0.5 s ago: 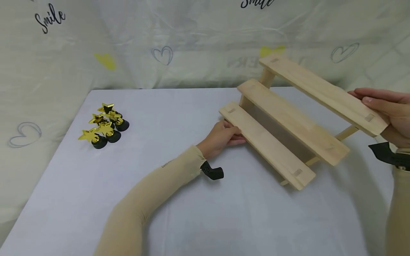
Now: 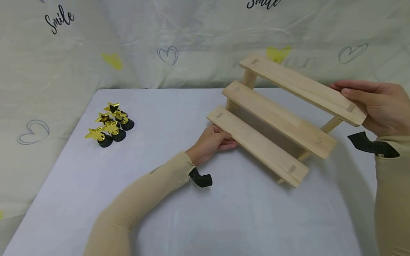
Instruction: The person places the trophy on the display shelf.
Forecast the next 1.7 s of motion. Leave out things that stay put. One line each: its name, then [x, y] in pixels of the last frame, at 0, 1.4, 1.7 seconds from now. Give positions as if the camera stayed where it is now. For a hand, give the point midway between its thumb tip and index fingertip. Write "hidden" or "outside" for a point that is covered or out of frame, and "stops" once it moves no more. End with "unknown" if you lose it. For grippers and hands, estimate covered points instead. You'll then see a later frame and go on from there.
left hand: [237, 135] [244, 96] unknown
right hand: [347, 83] [331, 144] unknown

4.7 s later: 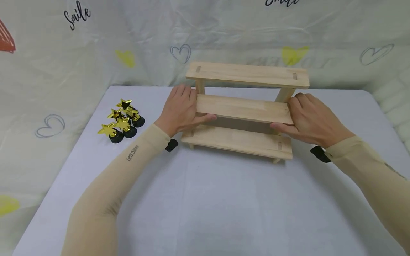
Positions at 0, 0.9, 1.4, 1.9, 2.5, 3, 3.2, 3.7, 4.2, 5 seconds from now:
three-tier wooden display shelf: [243, 110] [238, 111] [237, 116] stops
left hand: [208, 110] [202, 118] [201, 122] [201, 121] [194, 112] [178, 111] [174, 113] [166, 110] [144, 107] [113, 105]
right hand: [291, 120] [284, 120] [285, 124] [284, 120] [280, 113] [280, 111] [280, 112] [285, 125] stops

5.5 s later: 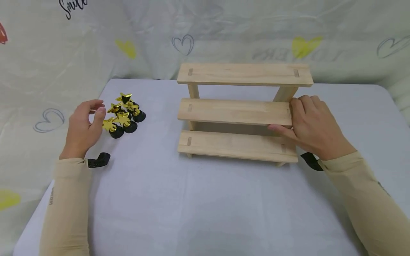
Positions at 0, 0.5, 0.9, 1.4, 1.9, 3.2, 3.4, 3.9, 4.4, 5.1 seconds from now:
gold star trophy with black base: [112, 128] [112, 128] [112, 128] [112, 128] [113, 128] [111, 126] [109, 127] [108, 124] [101, 120] [103, 119]
left hand: [107, 104] [113, 117] [114, 123] [118, 128] [118, 129] [115, 127] [115, 128] [114, 126] [107, 122] [109, 121]

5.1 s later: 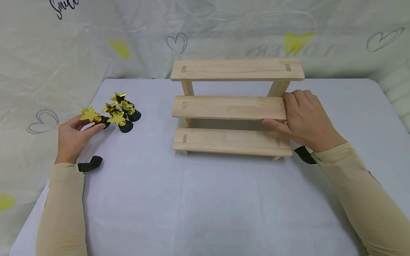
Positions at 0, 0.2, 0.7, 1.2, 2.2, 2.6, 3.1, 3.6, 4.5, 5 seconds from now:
gold star trophy with black base: [97, 119] [97, 117] [98, 116] [95, 112] [112, 104] [124, 102] [135, 104] [149, 105] [181, 109] [198, 106]
left hand: [104, 120] [104, 120] [104, 120] [102, 116] [118, 107] [130, 106] [140, 106] [155, 108] [185, 113] [201, 110]

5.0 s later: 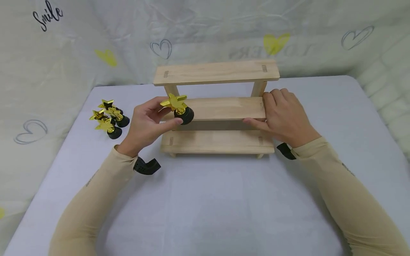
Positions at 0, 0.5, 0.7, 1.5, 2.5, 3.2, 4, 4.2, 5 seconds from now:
gold star trophy with black base: [180, 109] [193, 108] [200, 111] [220, 117] [239, 131] [246, 136] [249, 138] stops
left hand: [183, 112] [197, 111] [202, 113] [224, 120] [244, 133] [249, 139] [253, 141] stops

